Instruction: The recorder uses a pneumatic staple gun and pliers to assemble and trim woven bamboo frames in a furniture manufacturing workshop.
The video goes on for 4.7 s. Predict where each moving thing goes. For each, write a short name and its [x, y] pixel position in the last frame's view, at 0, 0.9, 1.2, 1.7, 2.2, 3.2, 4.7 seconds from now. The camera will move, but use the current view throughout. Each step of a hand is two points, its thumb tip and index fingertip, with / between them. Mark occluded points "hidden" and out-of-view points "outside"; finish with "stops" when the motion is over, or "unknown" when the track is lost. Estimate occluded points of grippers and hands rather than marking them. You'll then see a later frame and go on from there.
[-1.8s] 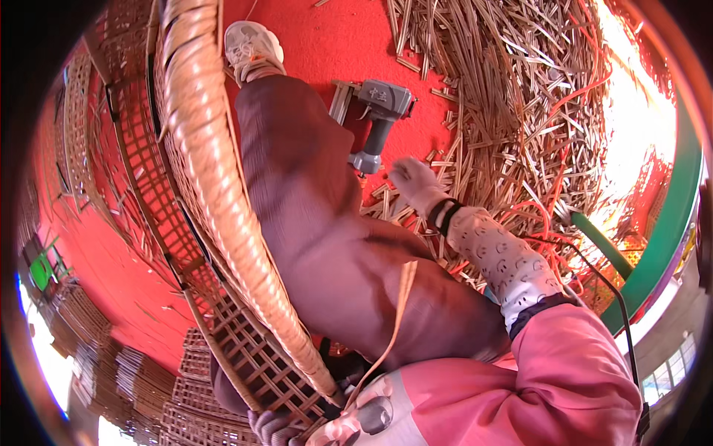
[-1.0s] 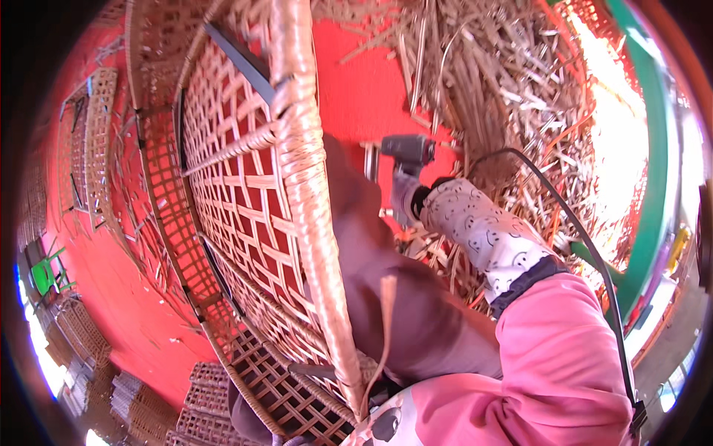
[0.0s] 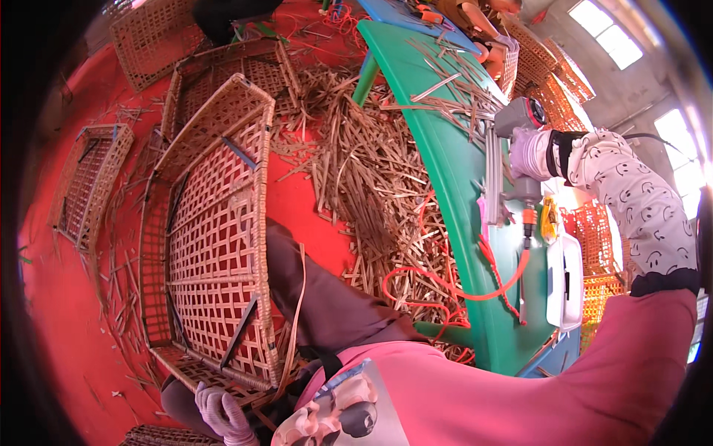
woven bamboo basket frame: [214, 240] [218, 234] [212, 251] [194, 282] [178, 324] [190, 320] [172, 333]
grey pneumatic staple gun: [517, 139] [491, 154] [489, 164] [489, 164] hidden hidden hidden
pink-handled cutting pliers: [483, 214] [483, 214] [483, 208] [494, 152] [259, 366] [245, 373] [247, 376]
left hand: [225, 394]/[228, 398] [225, 393]/[229, 399] [231, 390]/[232, 397] [232, 400]/[221, 391] [281, 396]/[276, 385] [272, 414]/[220, 408] [281, 417]/[220, 406]
right hand: [527, 170]/[525, 169] [493, 187]/[494, 179] [482, 212]/[499, 214] [527, 151]/[520, 170] [279, 394]/[241, 364] [255, 362]/[237, 359] [259, 366]/[233, 373]

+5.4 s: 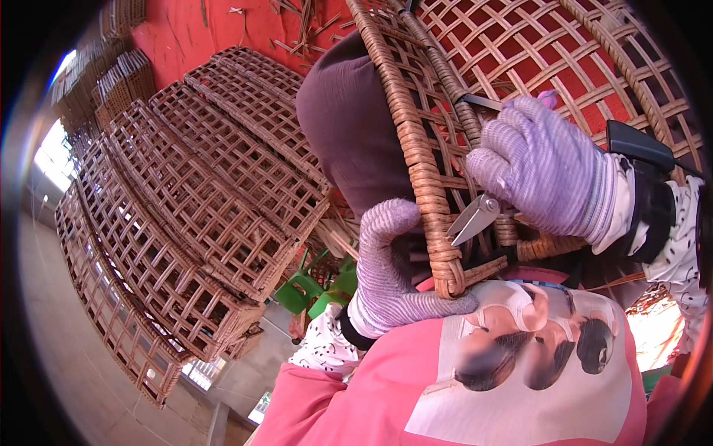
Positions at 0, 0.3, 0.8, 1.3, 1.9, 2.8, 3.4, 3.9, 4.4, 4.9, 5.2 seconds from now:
woven bamboo basket frame: [524, 72] [526, 64] [552, 62] [575, 73] [613, 158] [598, 171] [584, 168] [575, 170] [586, 168] [568, 149] [604, 171]
pink-handled cutting pliers: [492, 204] [502, 209] [510, 220] [517, 144] [516, 271] [500, 272] [496, 257] [494, 261] [494, 259] [602, 221] [640, 302]
left hand: [469, 321]/[412, 210] [474, 310]/[420, 213] [478, 318]/[427, 212] [469, 301]/[427, 201] [466, 294]/[434, 192] [470, 289]/[435, 188] [469, 281]/[439, 193] [467, 281]/[447, 204] [461, 279]/[457, 205] [462, 270]/[467, 208] [472, 275]/[476, 244]
right hand: [512, 192]/[493, 167] [537, 214]/[510, 186] [528, 214]/[519, 187] [527, 177]/[525, 146] [533, 313]/[544, 281] [506, 302]/[514, 282] [509, 276]/[517, 259] [494, 298]/[508, 281] [487, 299]/[493, 278] [584, 249]/[607, 220] [615, 303]/[646, 265]

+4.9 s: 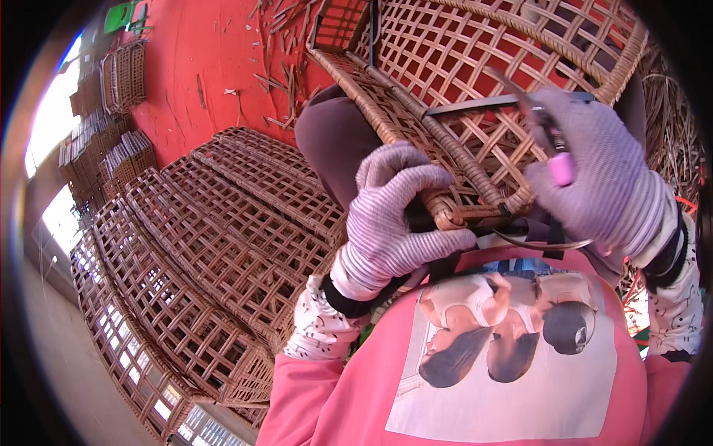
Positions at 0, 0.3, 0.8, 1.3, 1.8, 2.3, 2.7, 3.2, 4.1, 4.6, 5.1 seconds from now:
woven bamboo basket frame: [474, 84] [491, 81] [492, 83] hidden hidden hidden [90, 232] [94, 290] hidden outside outside
pink-handled cutting pliers: [541, 128] [634, 200] [660, 212] hidden hidden hidden hidden hidden hidden hidden hidden
left hand: [459, 246]/[440, 185] [468, 244]/[457, 208] [470, 250]/[448, 206] unknown
right hand: [544, 162]/[543, 124] [615, 216]/[621, 163] [649, 209]/[648, 173] unknown

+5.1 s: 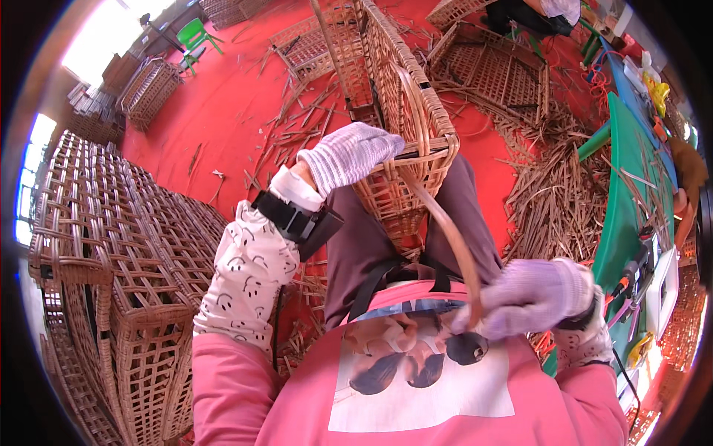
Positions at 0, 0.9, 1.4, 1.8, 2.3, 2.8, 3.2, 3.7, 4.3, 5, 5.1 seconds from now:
woven bamboo basket frame: [396, 106] [401, 102] [401, 104] [396, 105] [371, 96] [351, 80] [391, 83] [396, 91] [397, 94] [402, 98] [402, 98]
left hand: [397, 152]/[399, 144] [387, 150]/[398, 145] [392, 148]/[398, 148] [384, 155]/[396, 140] [407, 136]/[404, 145] [391, 137]/[387, 108] [414, 181]/[410, 147] [401, 145]/[414, 144] [394, 146]/[401, 140] [387, 155]/[405, 135] [387, 153]/[401, 135]
right hand: [491, 302]/[475, 307] [422, 207]/[411, 214] [420, 197]/[406, 183] [426, 172]/[440, 151] [375, 15]/[362, 36] outside [366, 6]/[374, 4] [408, 207]/[401, 187] [426, 262]/[409, 245] [412, 178]/[404, 188] [406, 176]/[408, 177]

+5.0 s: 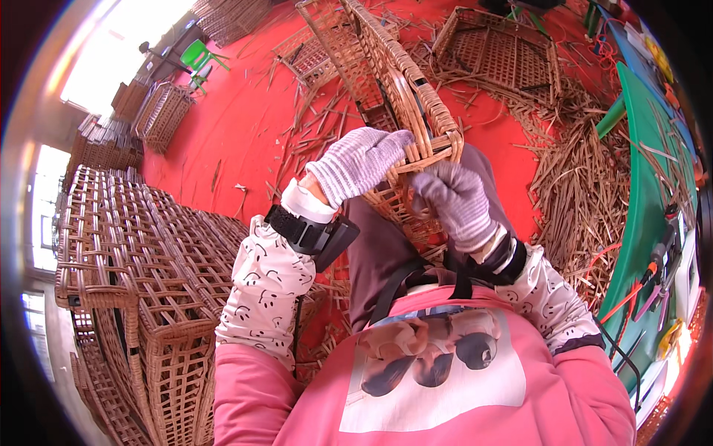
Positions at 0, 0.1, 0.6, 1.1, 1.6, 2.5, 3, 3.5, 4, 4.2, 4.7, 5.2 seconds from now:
woven bamboo basket frame: [396, 100] [396, 100] [380, 100] [370, 99] [366, 94] [405, 98] [400, 101] [392, 102] [400, 111] [402, 111] [402, 112] [381, 105]
left hand: [389, 160]/[405, 137] [389, 158]/[401, 138] [400, 139]/[407, 147] [415, 142]/[409, 152] [389, 140]/[380, 118] [408, 163]/[421, 145] [398, 154]/[406, 142] [394, 154]/[398, 148] [396, 150]/[405, 138] [406, 140]/[408, 138] [401, 145]/[413, 135] [395, 155]/[408, 141]
right hand: [415, 181]/[410, 191] [409, 180]/[413, 180] [418, 115]/[409, 95] [518, 96]/[515, 79] [375, 107]/[380, 103] [423, 209]/[420, 180] [448, 211]/[441, 182] [427, 228]/[413, 222] [430, 200]/[427, 189] [428, 194]/[425, 190] [421, 177]/[418, 175] [418, 162]/[424, 145]

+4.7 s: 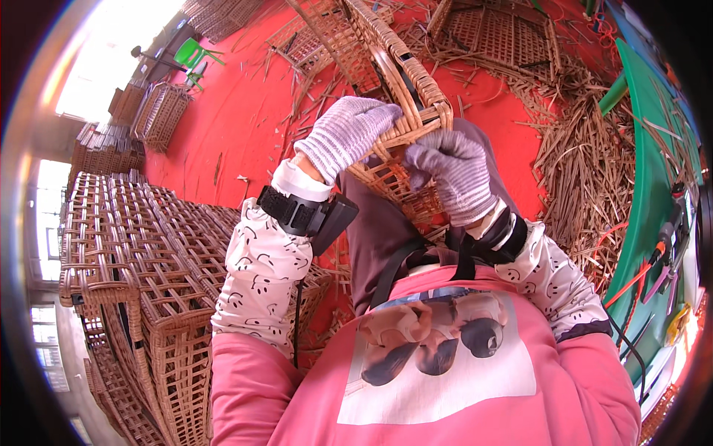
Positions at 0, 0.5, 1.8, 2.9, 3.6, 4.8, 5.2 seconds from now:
woven bamboo basket frame: [390, 87] [368, 81] [380, 71] [384, 68] [375, 87] [359, 67] [404, 84]
grey pneumatic staple gun: [673, 214] [673, 214] [673, 214] hidden [506, 71] [672, 169] [672, 199]
left hand: [391, 121]/[403, 109] [387, 132]/[400, 116] [403, 138]/[414, 107] [416, 113]/[422, 120] [425, 95]/[443, 122] [412, 151]/[396, 134] [373, 164]/[376, 155]
right hand: [413, 152]/[410, 150] [409, 136]/[413, 118] unknown

